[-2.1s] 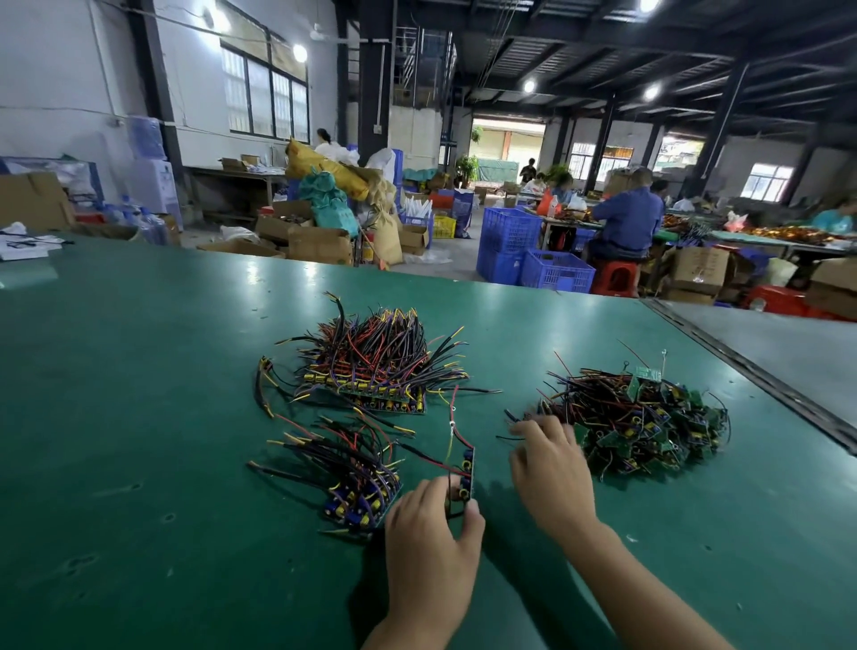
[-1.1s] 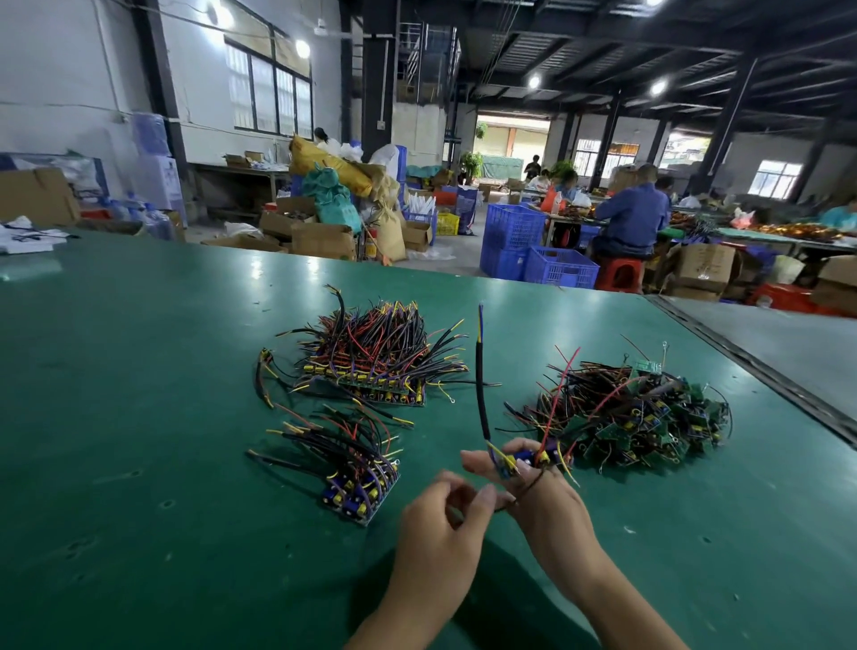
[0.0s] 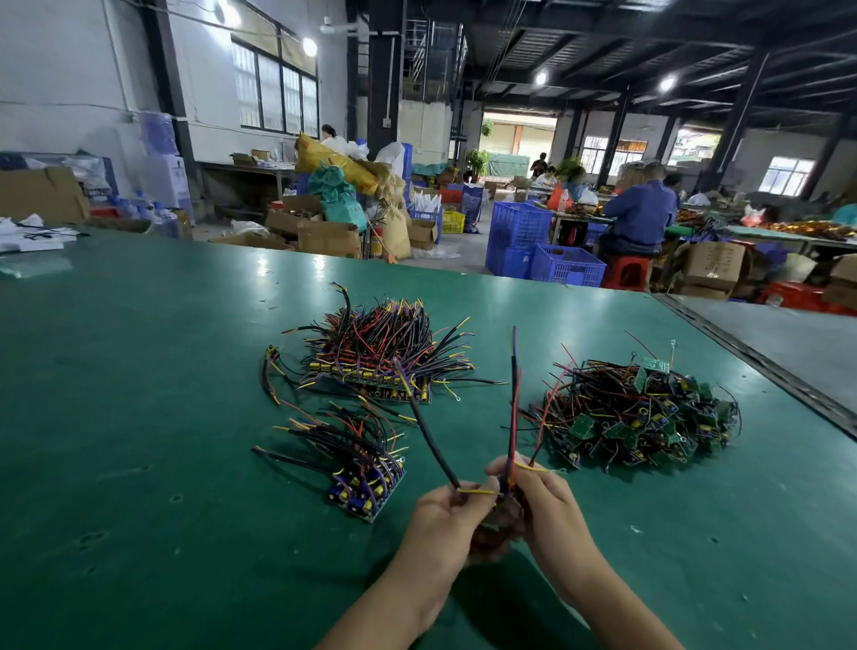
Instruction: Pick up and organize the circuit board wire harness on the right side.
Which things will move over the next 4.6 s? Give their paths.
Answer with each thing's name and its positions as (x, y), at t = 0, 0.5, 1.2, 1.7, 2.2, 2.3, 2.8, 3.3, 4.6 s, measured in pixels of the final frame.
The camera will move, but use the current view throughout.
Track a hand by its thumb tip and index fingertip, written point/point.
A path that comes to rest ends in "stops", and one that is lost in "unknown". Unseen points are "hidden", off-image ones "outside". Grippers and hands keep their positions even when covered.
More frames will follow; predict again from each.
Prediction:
small wired circuit board harness: (506, 493) (517, 492) (507, 488) (500, 487) (501, 481) (502, 489) (506, 491) (490, 504) (489, 496)
left hand: (497, 486)/(499, 497) (514, 495)/(515, 553) (502, 493)/(497, 541) (501, 510)/(490, 481) (492, 488)/(482, 466) (488, 485)/(477, 468) (469, 511)/(485, 474) (508, 535)/(481, 474) (528, 538)/(530, 525)
right hand: (505, 456)/(483, 482) (515, 468)/(526, 515) (507, 466)/(508, 525) (512, 469)/(515, 516) (521, 449)/(496, 503) (520, 461)/(488, 462) (510, 483)/(489, 456) (505, 504)/(474, 456) (489, 476)/(470, 470)

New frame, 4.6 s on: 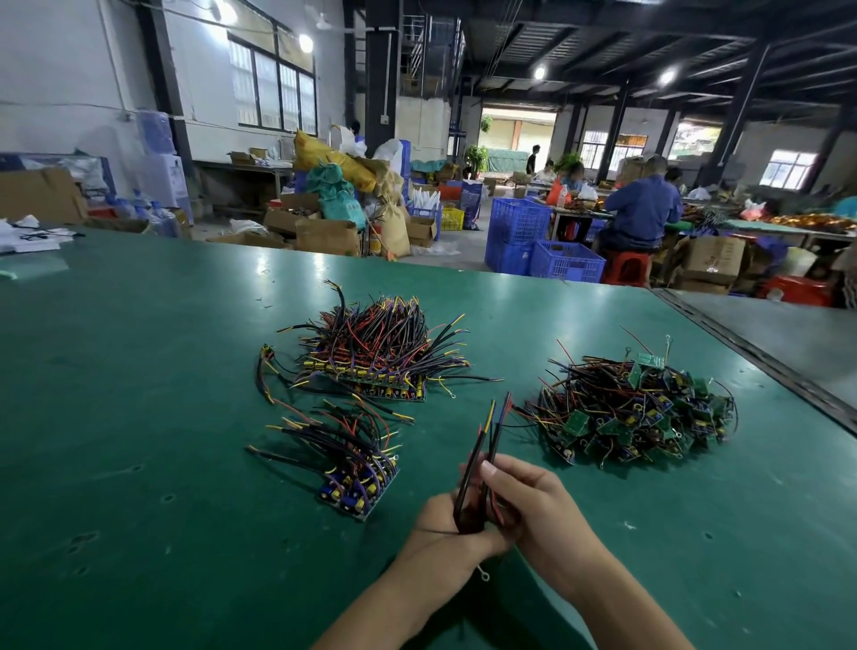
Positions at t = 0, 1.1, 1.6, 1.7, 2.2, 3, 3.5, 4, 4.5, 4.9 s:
small wired circuit board harness: (479, 493) (478, 496) (422, 498) (422, 498) (419, 493) (442, 486) (477, 479) (574, 384) (582, 405) (582, 405)
left hand: (518, 535)/(520, 521) (511, 532)/(520, 500) (440, 447)/(442, 493) (417, 440)/(440, 483) (399, 431)/(440, 454) (419, 436)/(452, 462) (436, 445)/(446, 454) (441, 447)/(427, 506) (445, 455)/(445, 516) (435, 477)/(463, 497)
right hand: (479, 473)/(461, 467) (464, 478)/(449, 478) (433, 525)/(428, 472) (430, 537)/(425, 471) (436, 521)/(431, 495) (462, 482)/(460, 476) (480, 480)/(476, 472) (564, 391)/(567, 385) (517, 430)/(525, 394) (456, 506)/(460, 463)

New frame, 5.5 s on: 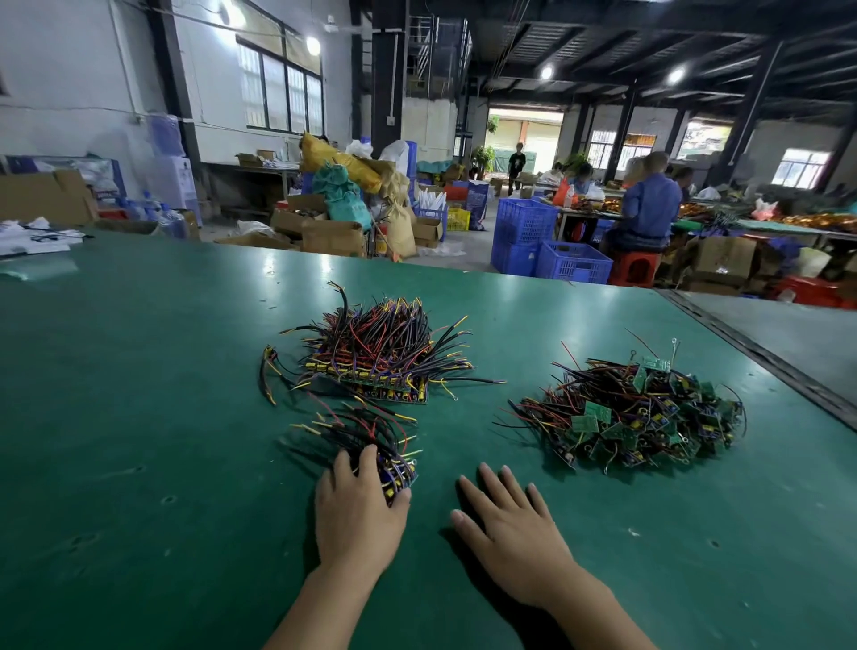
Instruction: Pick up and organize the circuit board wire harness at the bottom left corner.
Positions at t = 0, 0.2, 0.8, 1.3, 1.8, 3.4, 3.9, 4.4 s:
wired circuit board panel: (383, 462) (402, 470) (414, 441) (422, 446) (454, 466) (478, 490) (475, 475) (483, 456)
left hand: (405, 479)/(367, 437) (416, 486)/(393, 445) (390, 429)/(421, 425) (397, 432)/(435, 431) (488, 499)/(450, 428) (463, 501)/(471, 456) (507, 518)/(528, 469) (432, 441)/(441, 439)
right hand: (453, 513)/(460, 471) (457, 508)/(463, 467) (469, 508)/(487, 466) (487, 465)/(483, 472) (483, 466)/(478, 457) (479, 488)/(462, 468) unknown

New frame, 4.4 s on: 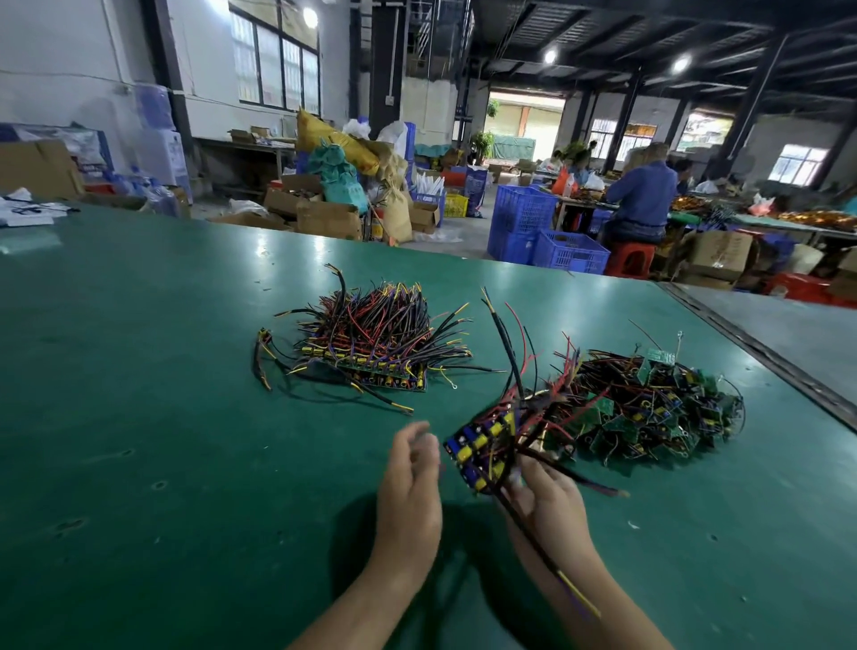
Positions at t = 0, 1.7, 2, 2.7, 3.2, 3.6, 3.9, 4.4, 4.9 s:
wired circuit board panel: (487, 446) hidden hidden (460, 488) (382, 463) (365, 460) (349, 451) (313, 445) (433, 492)
wired circuit board section: hidden hidden hidden hidden (532, 484) (499, 519) (509, 502) (500, 484) (458, 456)

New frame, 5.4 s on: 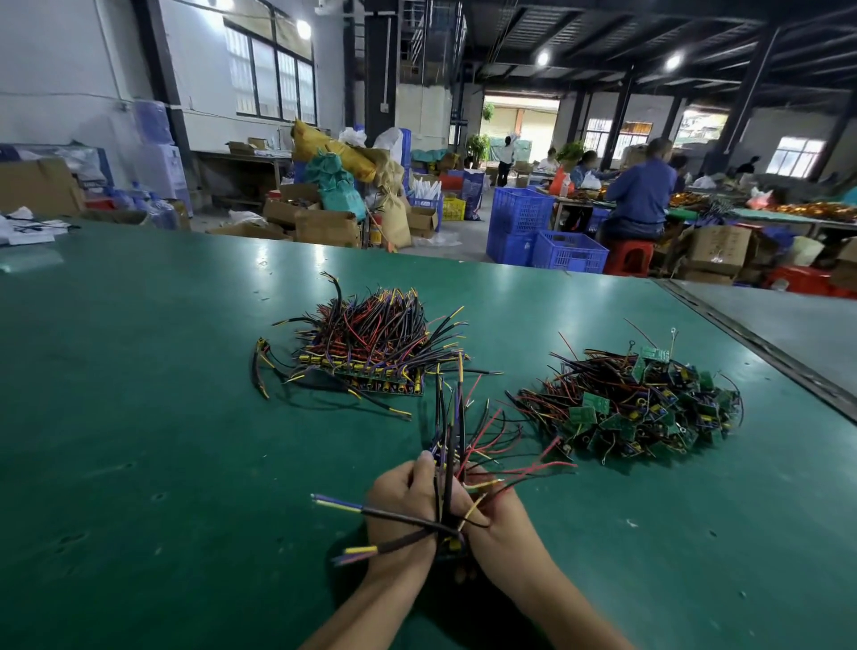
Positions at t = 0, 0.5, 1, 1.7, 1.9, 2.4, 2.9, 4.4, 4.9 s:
wired circuit board panel: (451, 512) (448, 512) (443, 506) (502, 471) (503, 468) (485, 454) (464, 478) (455, 481) (457, 479)
left hand: (422, 451)/(445, 501) (418, 445)/(425, 485) (416, 427)/(423, 477) (349, 436)/(347, 452) (342, 442)/(336, 448) (368, 441)/(361, 444) (469, 476)/(472, 485) (442, 452)/(455, 493) (417, 448)/(438, 481)
right hand: (436, 483)/(429, 491) (428, 481)/(422, 504) (442, 472)/(427, 506) (501, 448)/(481, 470) (503, 454)/(487, 468) (503, 459)/(493, 436) (480, 467)/(462, 466) (466, 481)/(463, 486) (483, 469)/(464, 468)

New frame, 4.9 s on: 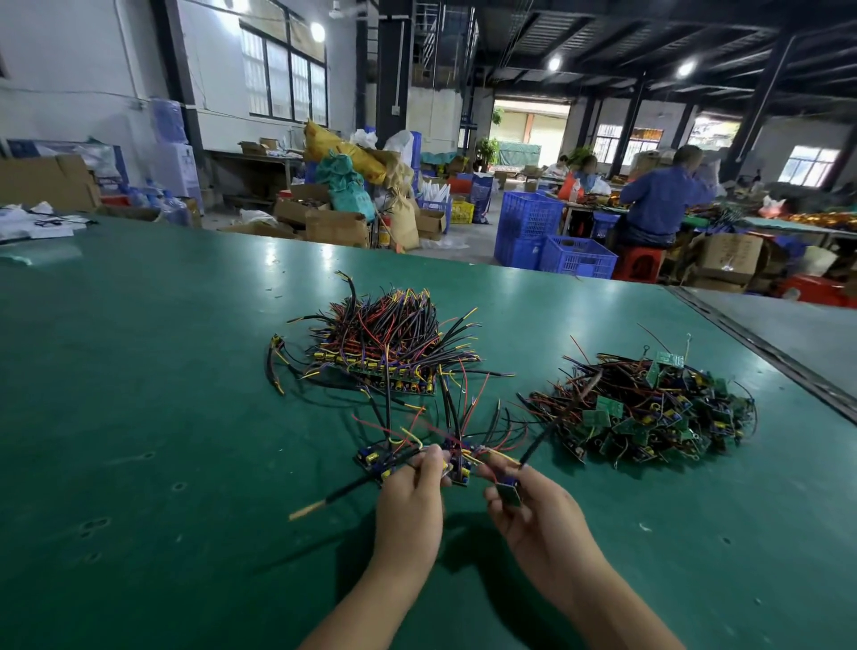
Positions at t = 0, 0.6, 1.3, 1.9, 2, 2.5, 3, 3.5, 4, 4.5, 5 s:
wired circuit board panel: (471, 477) (466, 476) (469, 494) (479, 489) (483, 488) (476, 505) (477, 492) (451, 496) (436, 523) (433, 508) (592, 350)
narrow wired circuit board strip: (375, 461) (375, 461) (375, 461) (375, 461) (375, 461) (375, 461) (375, 461) (375, 461) (375, 461) (381, 453) (386, 446)
left hand: (433, 446)/(453, 479) (425, 440)/(439, 476) (468, 460)/(477, 468) (472, 465)/(475, 471) (479, 473)/(481, 483) (468, 465)/(466, 474) (531, 506)/(446, 407) (439, 438)/(427, 411) (396, 414)/(403, 432) (369, 414)/(398, 426) (416, 445)/(383, 423)
right hand: (497, 468)/(479, 467) (494, 470)/(477, 468) (452, 512)/(447, 494) (474, 482)/(474, 478) (494, 463)/(484, 491) (462, 543)/(439, 481) (461, 515)/(448, 499) (447, 523)/(457, 453) (427, 518)/(434, 497) (427, 524)/(416, 498) (584, 352)/(587, 340)

